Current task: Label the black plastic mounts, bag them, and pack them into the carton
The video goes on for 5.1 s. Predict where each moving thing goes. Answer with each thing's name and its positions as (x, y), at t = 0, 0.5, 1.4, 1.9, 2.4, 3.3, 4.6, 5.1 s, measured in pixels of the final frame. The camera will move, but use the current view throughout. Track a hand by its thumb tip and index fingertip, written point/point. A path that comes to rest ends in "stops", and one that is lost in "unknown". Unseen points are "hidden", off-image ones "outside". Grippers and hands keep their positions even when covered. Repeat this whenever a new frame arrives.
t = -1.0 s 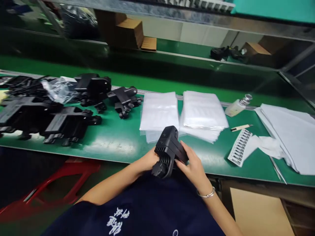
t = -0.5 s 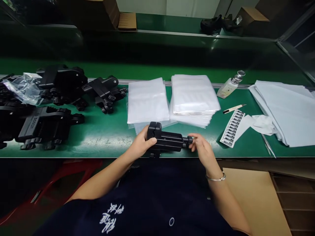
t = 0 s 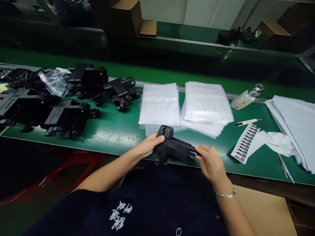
black plastic mount: (172, 146) (173, 143) (169, 140) (172, 140) (173, 137) (186, 140) (169, 143) (167, 144)
left hand: (166, 135)/(170, 134) (160, 148)/(170, 138) (161, 137)/(161, 126) (158, 129)/(164, 124) (160, 130)/(164, 124) (177, 141)/(178, 121) (159, 126)/(170, 134) (167, 125)/(174, 133)
right hand: (197, 156)/(194, 147) (193, 150)/(194, 140) (199, 143)/(192, 142) (193, 140)/(191, 143) (192, 138)/(188, 136) (201, 139)/(195, 133) (181, 150)/(187, 140) (192, 159)/(195, 140)

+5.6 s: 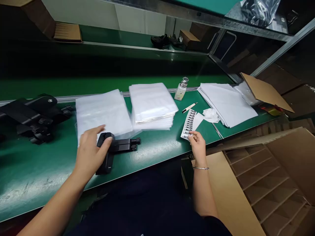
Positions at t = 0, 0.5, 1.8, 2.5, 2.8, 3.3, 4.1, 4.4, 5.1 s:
black plastic mount: (113, 147) (113, 147) (117, 153) (113, 153) (112, 153) (111, 152) (121, 150) (123, 149) (120, 152)
sheet of barcode labels: (190, 124) (181, 128) (179, 126) stops
small barcode label: hidden (179, 143) (126, 149) (125, 151) (126, 151) (117, 152) hidden hidden hidden
left hand: (112, 136)/(110, 127) (180, 143)/(180, 140) (116, 150)/(124, 141) (116, 149)/(124, 142) (114, 150)/(122, 141) (110, 167)/(118, 157) (123, 163)/(127, 159) (124, 163)/(131, 155) (118, 161)/(122, 162)
right hand: (188, 135)/(188, 133) (186, 144)/(185, 140) (128, 144)/(132, 147) (126, 145)/(131, 148) (127, 145)/(132, 149) (137, 149)/(131, 137) stops

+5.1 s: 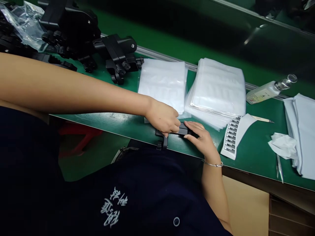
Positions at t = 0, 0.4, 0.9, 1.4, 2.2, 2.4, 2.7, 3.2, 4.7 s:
black plastic mount: (173, 130) (167, 128) (176, 124) (180, 129) (180, 142) (180, 141) (178, 139) (187, 133) (217, 137)
small barcode label: hidden (169, 129) (178, 129) (182, 134) hidden hidden hidden (188, 137) hidden
clear plastic bag: hidden (162, 84) (162, 84) (163, 86) (164, 87) (164, 87) (164, 87) (164, 87) (173, 125)
left hand: (166, 136)/(168, 138) (154, 107)/(159, 102) (146, 106)/(149, 110) (148, 100)/(145, 100) (175, 140)/(178, 137) (173, 141)/(173, 136) (174, 141)/(177, 131) (152, 111)/(155, 107) (179, 143)/(186, 129)
right hand: (184, 135)/(183, 122) (180, 138)/(177, 125) (188, 139)/(192, 130) (193, 145)/(200, 137) (183, 150)/(190, 139) (182, 148)/(186, 137) (180, 147)/(184, 135) (198, 148)/(219, 141) (228, 153)/(220, 141)

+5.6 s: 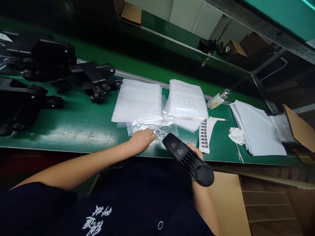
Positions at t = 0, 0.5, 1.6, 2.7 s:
black plastic mount: (185, 154) (182, 164) (167, 146) (156, 149)
small barcode label: hidden hidden (170, 145) (155, 150)
clear plastic bag: (154, 129) (151, 132) (155, 139) (168, 144)
left hand: (152, 138)/(151, 141) (153, 134)/(157, 133) (156, 141)/(160, 138) (163, 139)/(163, 128)

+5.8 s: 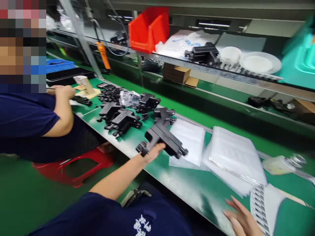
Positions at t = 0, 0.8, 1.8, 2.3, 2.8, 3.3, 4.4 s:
black plastic mount: (161, 138) (221, 207) (200, 192) (197, 184) (207, 187) (210, 186) (207, 195)
left hand: (165, 143)/(167, 138) (224, 217)/(216, 189) (197, 183)/(197, 169) (193, 191)/(190, 168) (201, 169)/(199, 165) (208, 177)/(202, 164) (211, 168)/(211, 171)
right hand: (230, 210)/(228, 196) (260, 228)/(243, 227) (226, 218)/(223, 204) (230, 196)/(217, 192) (230, 199)/(227, 198) (232, 200)/(226, 197) (221, 192)/(208, 185)

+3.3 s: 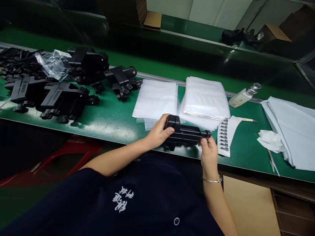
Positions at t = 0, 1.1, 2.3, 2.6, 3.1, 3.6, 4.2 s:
black plastic mount: (183, 134) (182, 141) (168, 140) (165, 131) (168, 129) stops
left hand: (175, 127)/(174, 118) (179, 119)/(182, 121) (176, 120)/(183, 129) (170, 117)/(167, 115) (211, 151)/(213, 139) (224, 151)/(225, 148) (224, 151)/(222, 147)
right hand: (202, 138)/(198, 137) (194, 135)/(184, 134) (171, 150)/(178, 135) (236, 145)/(232, 150) (226, 152)/(222, 155) (230, 155)/(227, 153) (230, 157)/(228, 155)

